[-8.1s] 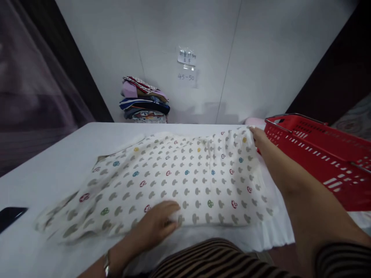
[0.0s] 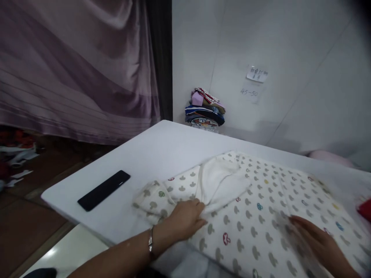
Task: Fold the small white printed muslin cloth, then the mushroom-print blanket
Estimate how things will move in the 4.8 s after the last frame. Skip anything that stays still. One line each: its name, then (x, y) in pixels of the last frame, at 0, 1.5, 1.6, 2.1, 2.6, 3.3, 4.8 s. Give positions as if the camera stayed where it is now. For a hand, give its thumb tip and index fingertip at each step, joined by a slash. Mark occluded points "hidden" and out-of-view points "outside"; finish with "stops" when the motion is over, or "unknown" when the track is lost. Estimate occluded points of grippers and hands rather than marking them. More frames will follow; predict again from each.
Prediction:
white mushroom-print blanket: (255, 205) (265, 219) (265, 217) (269, 223) (272, 222) (268, 215) (277, 217)
left hand: (204, 224)/(202, 218) (230, 177)/(230, 179) (231, 175)/(230, 176) (232, 172)/(231, 173) (243, 190)/(244, 191) (266, 232)/(267, 226) (183, 238)/(177, 246)
right hand: (294, 226)/(292, 221) (253, 186)/(248, 164) (256, 183)/(251, 161) (245, 179)/(243, 178) (256, 208)/(250, 197) (270, 230)/(267, 224) (274, 207)/(271, 203)

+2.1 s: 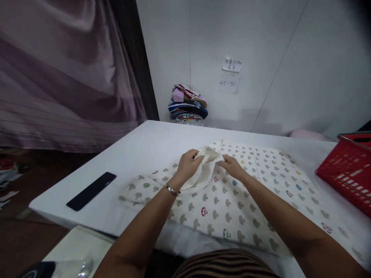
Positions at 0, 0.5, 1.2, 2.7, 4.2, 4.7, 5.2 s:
white mushroom-print blanket: (235, 192) (236, 191) (235, 186) (240, 186) (241, 188) stops
left hand: (202, 156)/(202, 158) (212, 170)/(214, 170) (233, 200)/(235, 195) (165, 217)/(161, 224) (145, 241)/(148, 236) (176, 223)/(177, 216) (178, 227)/(178, 226)
right hand: (218, 161)/(217, 161) (225, 183)/(222, 176) (236, 197)/(234, 193) (241, 180)/(239, 176) (242, 189)/(242, 183) (241, 189)/(241, 184) (241, 188)/(244, 187)

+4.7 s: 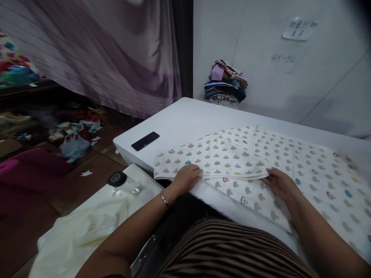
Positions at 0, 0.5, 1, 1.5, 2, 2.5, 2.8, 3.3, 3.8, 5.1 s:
white mushroom-print blanket: (270, 170) (268, 171) (264, 171) (239, 155) (216, 140) (210, 139) (212, 139) (213, 141) (219, 145) (228, 147)
left hand: (200, 177)/(201, 174) (201, 181)/(201, 180) (177, 175)/(185, 173) (155, 122)/(157, 119) (162, 124)/(161, 128) (162, 127)/(162, 129) (172, 125)/(173, 125) (185, 125)/(182, 120) stops
right hand: (266, 171)/(267, 167) (266, 171)/(270, 170) (267, 166)/(271, 162) (242, 99)/(242, 96) (208, 93)/(208, 90) unknown

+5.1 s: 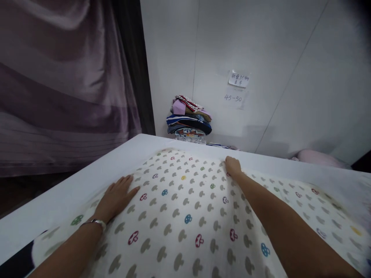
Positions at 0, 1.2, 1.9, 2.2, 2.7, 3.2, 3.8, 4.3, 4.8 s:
right hand: (226, 162)/(226, 162) (216, 160)/(214, 160) (210, 159)/(210, 158) (208, 159)/(209, 158) (215, 160)/(216, 158) (240, 167)/(239, 167) (245, 167)/(243, 167) (245, 166)/(245, 165) (251, 191)/(250, 184)

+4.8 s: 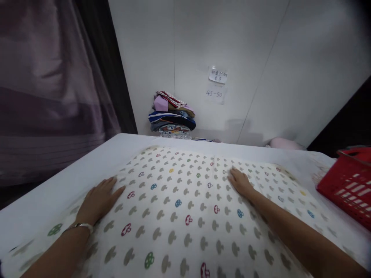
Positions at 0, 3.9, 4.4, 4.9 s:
left hand: (121, 189)/(116, 179) (137, 179)/(130, 175) (119, 235)/(117, 215) (89, 247)/(84, 232)

